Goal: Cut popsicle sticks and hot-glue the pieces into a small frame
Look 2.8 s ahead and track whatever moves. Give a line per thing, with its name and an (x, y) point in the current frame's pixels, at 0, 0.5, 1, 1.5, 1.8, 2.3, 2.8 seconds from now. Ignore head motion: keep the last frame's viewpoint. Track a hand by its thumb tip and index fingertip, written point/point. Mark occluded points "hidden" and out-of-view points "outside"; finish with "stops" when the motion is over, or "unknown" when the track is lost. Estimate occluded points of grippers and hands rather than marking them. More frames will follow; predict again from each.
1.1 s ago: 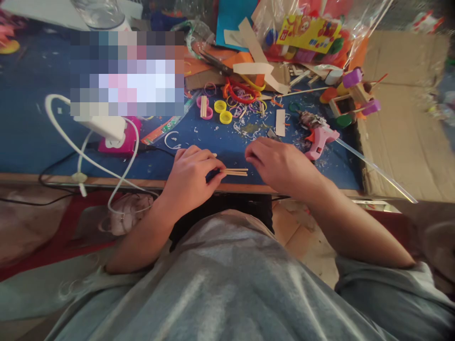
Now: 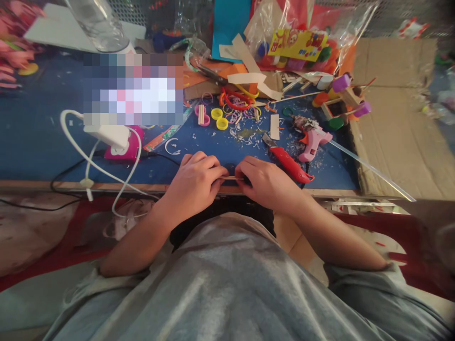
short wooden stick: hidden hidden hidden (240, 129) (273, 74) (270, 90) (258, 101)
short wooden stick: (230, 178) (233, 180) (231, 181) (250, 128) (281, 76) (275, 95) (264, 105)
short wooden stick: hidden hidden hidden (247, 127) (279, 75) (274, 93) (263, 104)
left hand: (221, 177)/(224, 178) (221, 177)/(223, 181) (221, 180)/(222, 183) (254, 144)/(243, 157) (280, 93)/(271, 107) (287, 100)/(270, 109) (269, 111)/(261, 121)
right hand: (240, 177)/(236, 180) (238, 177)/(233, 180) (237, 178)/(234, 181) (243, 155)/(239, 111) (258, 108)/(276, 43) (259, 119)/(266, 61) (248, 127)/(254, 75)

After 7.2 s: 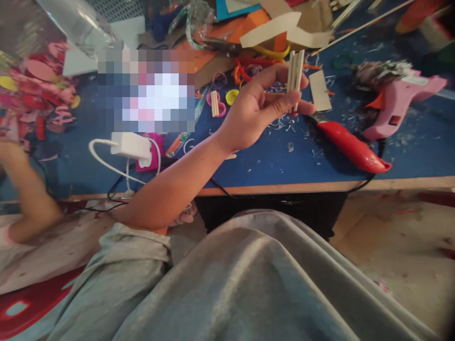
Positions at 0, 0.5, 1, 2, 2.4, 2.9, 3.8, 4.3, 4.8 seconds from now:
short wooden stick: (291, 78) (292, 70) (271, 65) (283, 77) (286, 75) (286, 82) (277, 85) (282, 83) (272, 78)
short wooden stick: (299, 81) (302, 69) (281, 66) (289, 79) (293, 77) (292, 83) (286, 84) (291, 81) (291, 75)
short wooden stick: (296, 80) (298, 69) (277, 67) (286, 81) (288, 79) (288, 85) (283, 86) (287, 84) (288, 77)
left hand: (301, 92)/(303, 88) (304, 81)/(302, 82) (305, 55)/(283, 66) (318, 85)/(295, 86) (318, 85)/(297, 89) (312, 63)/(290, 88) (310, 67)/(283, 86) (279, 72)/(270, 63) (278, 86)/(267, 59)

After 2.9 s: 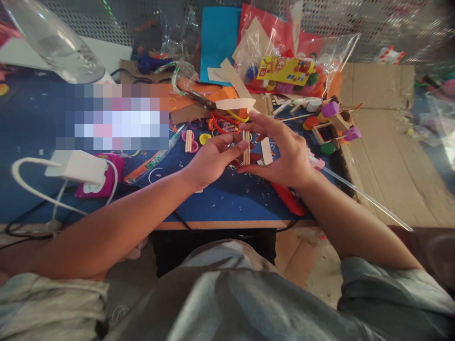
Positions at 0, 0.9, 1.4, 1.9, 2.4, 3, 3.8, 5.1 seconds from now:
short wooden stick: (245, 148) (239, 148) (242, 145) (237, 139) (223, 126) (230, 125) (225, 124) (212, 134)
short wooden stick: (249, 148) (244, 147) (247, 146) (248, 141) (242, 163) stops
short wooden stick: (247, 148) (244, 147) (246, 146) (247, 141) (236, 156) stops
pink hot glue gun: (314, 159) (314, 159) (314, 159) (314, 159) (314, 159) (305, 166) (411, 109) (275, 134)
left hand: (260, 145)/(248, 150) (258, 145)/(243, 147) (241, 138)/(235, 130) (240, 145)/(233, 126) (229, 127)/(222, 116) (240, 145)/(230, 106) (236, 145)/(226, 103) (223, 157)/(209, 114)
right hand: (237, 170)/(242, 113) (239, 170)/(247, 110) (239, 168)/(249, 106) (239, 163)/(243, 115) (245, 159)/(238, 131) (294, 170)/(324, 143) (369, 137)/(358, 122) (262, 148)/(265, 145)

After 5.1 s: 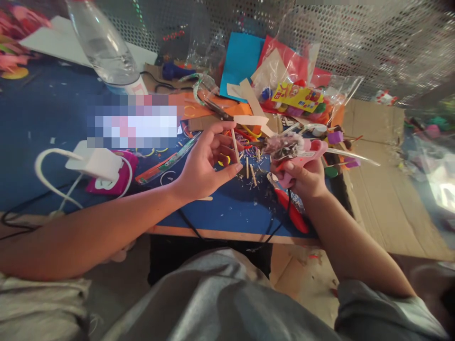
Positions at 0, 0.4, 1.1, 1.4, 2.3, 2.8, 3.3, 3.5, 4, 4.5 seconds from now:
short wooden stick: (235, 146) (239, 148) (248, 172) (248, 173) (247, 173) (244, 153) (247, 156) (248, 158) (250, 162) (250, 162)
pink hot glue gun: (297, 154) (294, 154) (295, 158) (295, 157) (297, 156) (308, 153) (299, 158) stops
left hand: (243, 169)/(235, 128) (245, 171)/(241, 128) (250, 191)/(256, 155) (250, 192)/(256, 155) (252, 193)/(252, 156) (252, 190)/(243, 137) (248, 199)/(251, 136) (250, 196)/(252, 136) (252, 202)/(256, 140) (253, 203)/(255, 142)
right hand: (284, 166)/(281, 162) (281, 163)/(279, 160) (267, 175)/(260, 168) (267, 173)/(259, 171) (269, 171)/(264, 168) (279, 168)/(281, 165) (276, 173)/(273, 168) (275, 172)/(270, 160) (270, 173)/(270, 158) (270, 172)/(275, 160)

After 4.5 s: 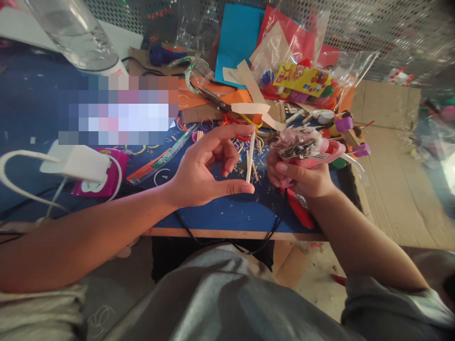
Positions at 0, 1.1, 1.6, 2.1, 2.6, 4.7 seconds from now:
pink hot glue gun: (306, 151) (306, 152) (306, 151) (305, 152) (303, 153) (299, 158)
left hand: (254, 203)/(256, 133) (254, 203)/(258, 132) (257, 202)/(261, 135) (254, 201)/(259, 131) (254, 198)/(258, 130) (251, 197)/(246, 120)
right hand: (273, 167)/(278, 153) (269, 171)/(270, 153) (270, 170)/(275, 159) (269, 173)/(266, 154) (269, 173)/(265, 158) (265, 183)/(276, 183)

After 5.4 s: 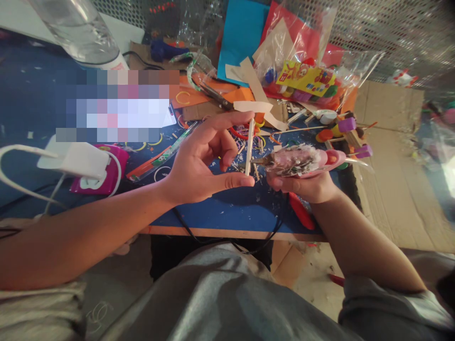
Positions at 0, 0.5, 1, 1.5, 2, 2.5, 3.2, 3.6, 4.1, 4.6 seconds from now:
short wooden stick: (250, 147) (249, 146) (247, 145) (246, 144) (246, 144) (231, 122) (229, 121) (231, 125) (256, 162) (257, 162)
short wooden stick: (256, 173) (256, 173) (256, 173) (256, 173) (256, 173) (256, 173) (256, 173) (261, 162) (285, 160) (281, 161)
pink hot glue gun: (301, 161) (300, 164) (298, 166) (297, 167) (299, 160) (302, 138) (273, 153) (292, 142) (342, 153) (341, 156)
left hand: (253, 200)/(253, 117) (253, 191)/(252, 114) (248, 197)/(252, 114) (250, 194)/(248, 113) (252, 191)/(250, 115) (245, 165)/(223, 94) (244, 166)/(221, 95) (248, 166)/(226, 99) (256, 205)/(259, 137) (256, 209)/(259, 137)
right hand: (264, 186)/(277, 188) (265, 189)/(274, 189) (264, 191)/(256, 181) (265, 192)/(258, 183) (269, 184)/(269, 178) (268, 150)/(270, 156) (257, 188)/(252, 153) (258, 180)/(258, 147) (261, 183)/(253, 147) (257, 184)/(243, 154)

